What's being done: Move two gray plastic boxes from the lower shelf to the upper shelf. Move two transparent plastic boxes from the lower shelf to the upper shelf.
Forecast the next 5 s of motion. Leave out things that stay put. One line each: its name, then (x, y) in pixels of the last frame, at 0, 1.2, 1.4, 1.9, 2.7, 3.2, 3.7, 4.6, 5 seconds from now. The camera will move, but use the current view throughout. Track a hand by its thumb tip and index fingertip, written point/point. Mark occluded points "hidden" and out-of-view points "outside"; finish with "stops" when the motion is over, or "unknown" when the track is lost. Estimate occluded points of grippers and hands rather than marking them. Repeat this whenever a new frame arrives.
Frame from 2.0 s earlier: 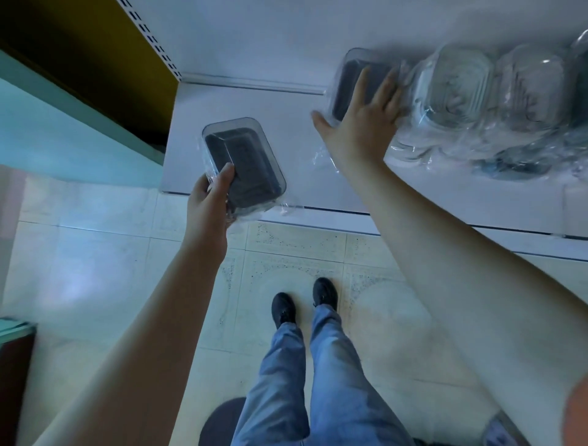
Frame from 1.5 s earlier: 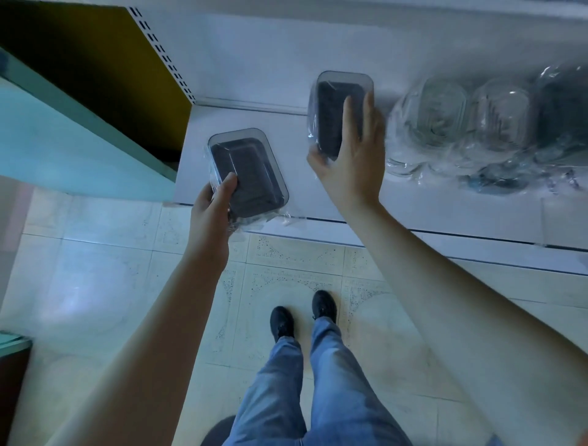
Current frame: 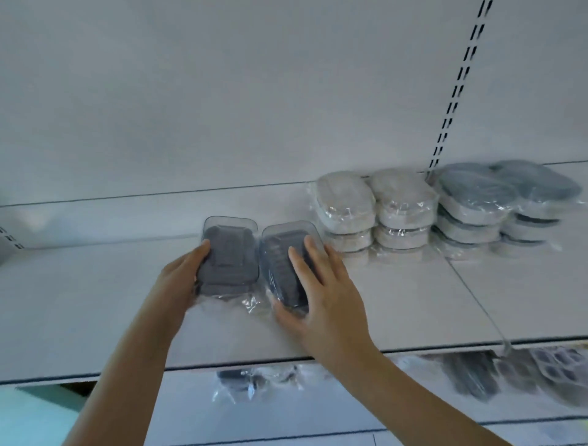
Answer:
gray plastic box: (292, 262) (286, 232) (283, 247) stops
gray plastic box: hidden hidden hidden (124, 439) (224, 366) (272, 415) (266, 422) outside (277, 257)
gray plastic box: hidden hidden hidden hidden hidden (238, 365) (216, 385) outside (184, 237)
left hand: (211, 244)/(220, 253) (227, 290)/(195, 247) (203, 354)/(202, 328) outside/(177, 436) outside/(177, 432) (245, 382)/(229, 359) (227, 407)/(212, 378) outside (211, 270)/(166, 224)
right hand: (275, 297)/(294, 252) (247, 252)/(267, 205) (232, 248)/(248, 215) (136, 417)/(147, 394) (209, 384)/(234, 355) (261, 440)/(285, 409) outside/(277, 411) outside (257, 289)/(297, 247)

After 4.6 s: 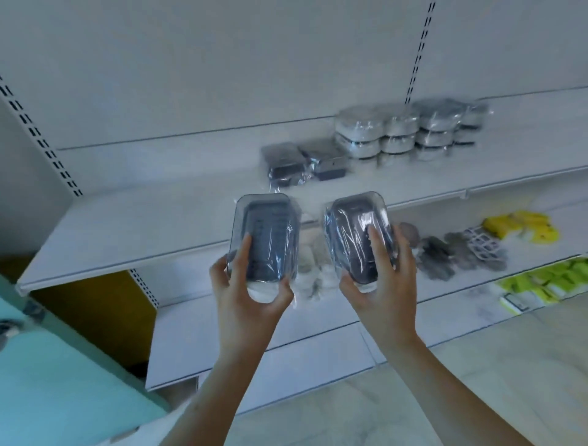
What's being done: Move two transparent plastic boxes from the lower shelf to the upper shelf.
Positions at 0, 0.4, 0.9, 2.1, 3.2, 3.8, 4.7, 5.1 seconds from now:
gray plastic box: (361, 237) (343, 142) (325, 132) (319, 136) stops
gray plastic box: (265, 239) (274, 142) stops
transparent plastic box: (302, 265) (302, 265) (302, 265) (302, 265) (301, 256) (287, 299) (71, 253) (75, 182)
transparent plastic box: (331, 259) (331, 259) (331, 259) (331, 259) (331, 244) (326, 274) (167, 233) (145, 166)
left hand: (287, 283)/(248, 237) (298, 158)/(267, 127) (292, 157)/(272, 136) (348, 288)/(347, 275) (315, 267)/(285, 262) (309, 320)/(268, 305) (107, 280)/(33, 249) (95, 192)/(57, 182)
right hand: (344, 271)/(372, 226) (337, 159)/(353, 135) (331, 144)/(328, 119) (384, 230)/(382, 235) (332, 259)/(338, 241) (336, 301)/(338, 271) (175, 261)/(183, 220) (143, 170)/(156, 155)

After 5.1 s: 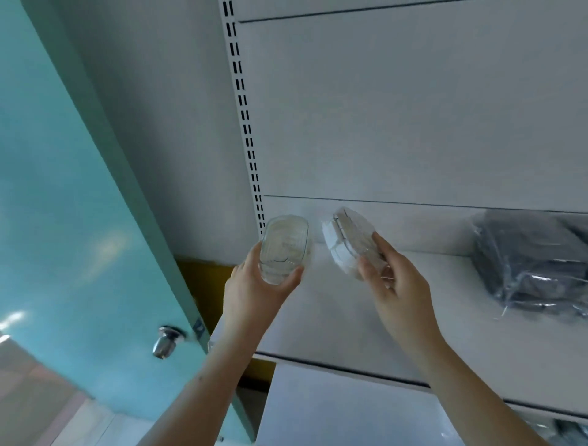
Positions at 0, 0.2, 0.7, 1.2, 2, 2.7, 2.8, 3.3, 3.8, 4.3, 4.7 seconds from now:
transparent plastic box: (353, 242) (331, 228) (323, 248) (326, 261) stops
transparent plastic box: (508, 410) (508, 410) (508, 410) (508, 410) (508, 410) (508, 410) (510, 407) (501, 407) outside outside (225, 368)
transparent plastic box: (530, 406) (530, 406) (530, 406) (530, 406) (530, 406) (530, 406) (531, 403) (539, 401) outside outside (359, 363)
left hand: (303, 267)/(265, 239) (293, 255)/(262, 240) (292, 260)/(260, 240) (281, 261)/(259, 229) outside (510, 427)/(450, 391) (508, 419)/(447, 388) (491, 418)/(456, 400) outside/(452, 434) outside (258, 403)/(218, 339)
right hand: (364, 259)/(372, 234) (332, 239)/(348, 220) (308, 267)/(336, 239) (332, 257)/(374, 229) outside (519, 432)/(561, 403) (512, 427)/(551, 396) (528, 424)/(556, 396) outside outside (347, 414)/(397, 347)

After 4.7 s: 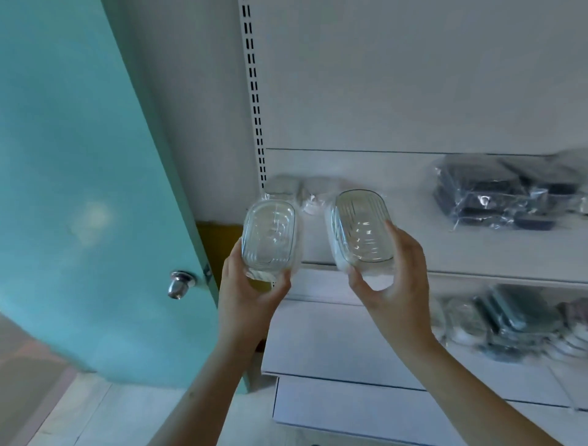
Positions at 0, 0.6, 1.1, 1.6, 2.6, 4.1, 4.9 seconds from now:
transparent plastic box: (271, 237) (278, 176) (281, 177) stops
transparent plastic box: (361, 230) (335, 165) (320, 174) (319, 181) stops
transparent plastic box: (426, 313) (426, 313) (426, 313) (426, 313) (426, 313) (448, 331) (352, 346)
transparent plastic box: (466, 319) (466, 319) (466, 319) (466, 319) (466, 319) (522, 324) (466, 293)
left hand: (289, 272)/(254, 234) (287, 186)/(264, 171) (292, 187)/(266, 174) (285, 170)/(259, 152) (473, 380)/(475, 358) (477, 357)/(441, 332) (390, 399)/(325, 339)
right hand: (353, 267)/(385, 223) (327, 179)/(350, 158) (307, 192)/(333, 168) (328, 165)/(355, 150) (527, 325)/(535, 317) (513, 347)/(535, 321) (447, 336)/(495, 282)

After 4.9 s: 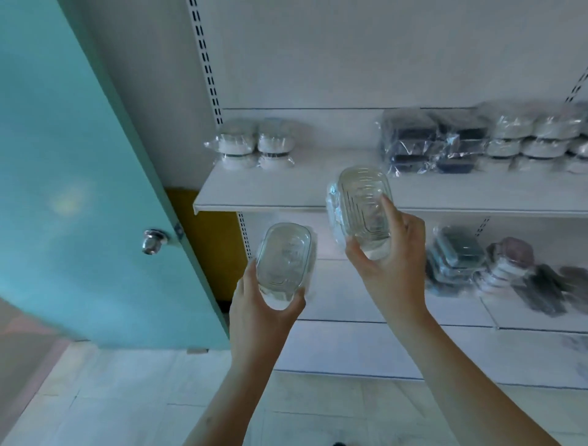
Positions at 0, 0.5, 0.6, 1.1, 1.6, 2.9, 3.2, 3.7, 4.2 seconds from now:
transparent plastic box: (284, 259) (227, 145) (223, 130) (227, 105) stops
transparent plastic box: (362, 206) (293, 118) (284, 112) (273, 116) (275, 124) stops
transparent plastic box: hidden hidden hidden hidden hidden (423, 254) (423, 254) (416, 257) (439, 262)
left hand: (308, 290)/(261, 254) (251, 176)/(212, 152) (245, 161)/(208, 139) (249, 125)/(215, 108) (236, 112)/(204, 94) (398, 284)/(391, 270) (394, 284)/(373, 268) (391, 272)/(369, 265) (387, 289)/(361, 268)
right hand: (350, 241)/(384, 197) (283, 140)/(306, 105) (274, 132)/(297, 100) (258, 119)/(279, 105) (264, 96)/(301, 77) (441, 252)/(446, 248) (414, 268)/(430, 259) (399, 270)/(425, 257) (421, 283)/(446, 267)

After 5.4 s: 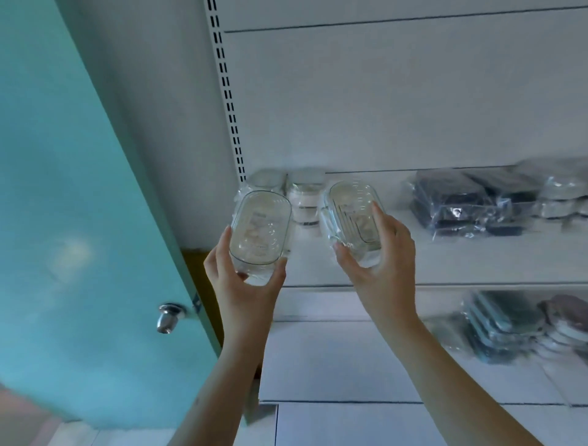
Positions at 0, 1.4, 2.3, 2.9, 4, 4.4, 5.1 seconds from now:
transparent plastic box: (261, 230) (256, 160) hidden hidden hidden hidden (280, 189)
transparent plastic box: (353, 217) (301, 163) (329, 181) stops
transparent plastic box: (421, 337) (421, 337) (421, 337) (421, 337) (435, 349) (446, 359) (301, 333)
transparent plastic box: (447, 333) (447, 333) (447, 333) (447, 333) (481, 342) (515, 353) (422, 334)
left hand: (285, 261)/(233, 228) (275, 177)/(240, 160) (426, 376)/(423, 350) (452, 379)/(425, 360) (452, 370)/(421, 350) (466, 392)/(425, 356) (329, 379)/(273, 335)
right hand: (337, 243)/(372, 205) (303, 170)/(320, 149) (550, 278)/(546, 269) (470, 335)/(472, 318) (476, 364)/(489, 336) (509, 388)/(518, 345) (411, 387)/(429, 321)

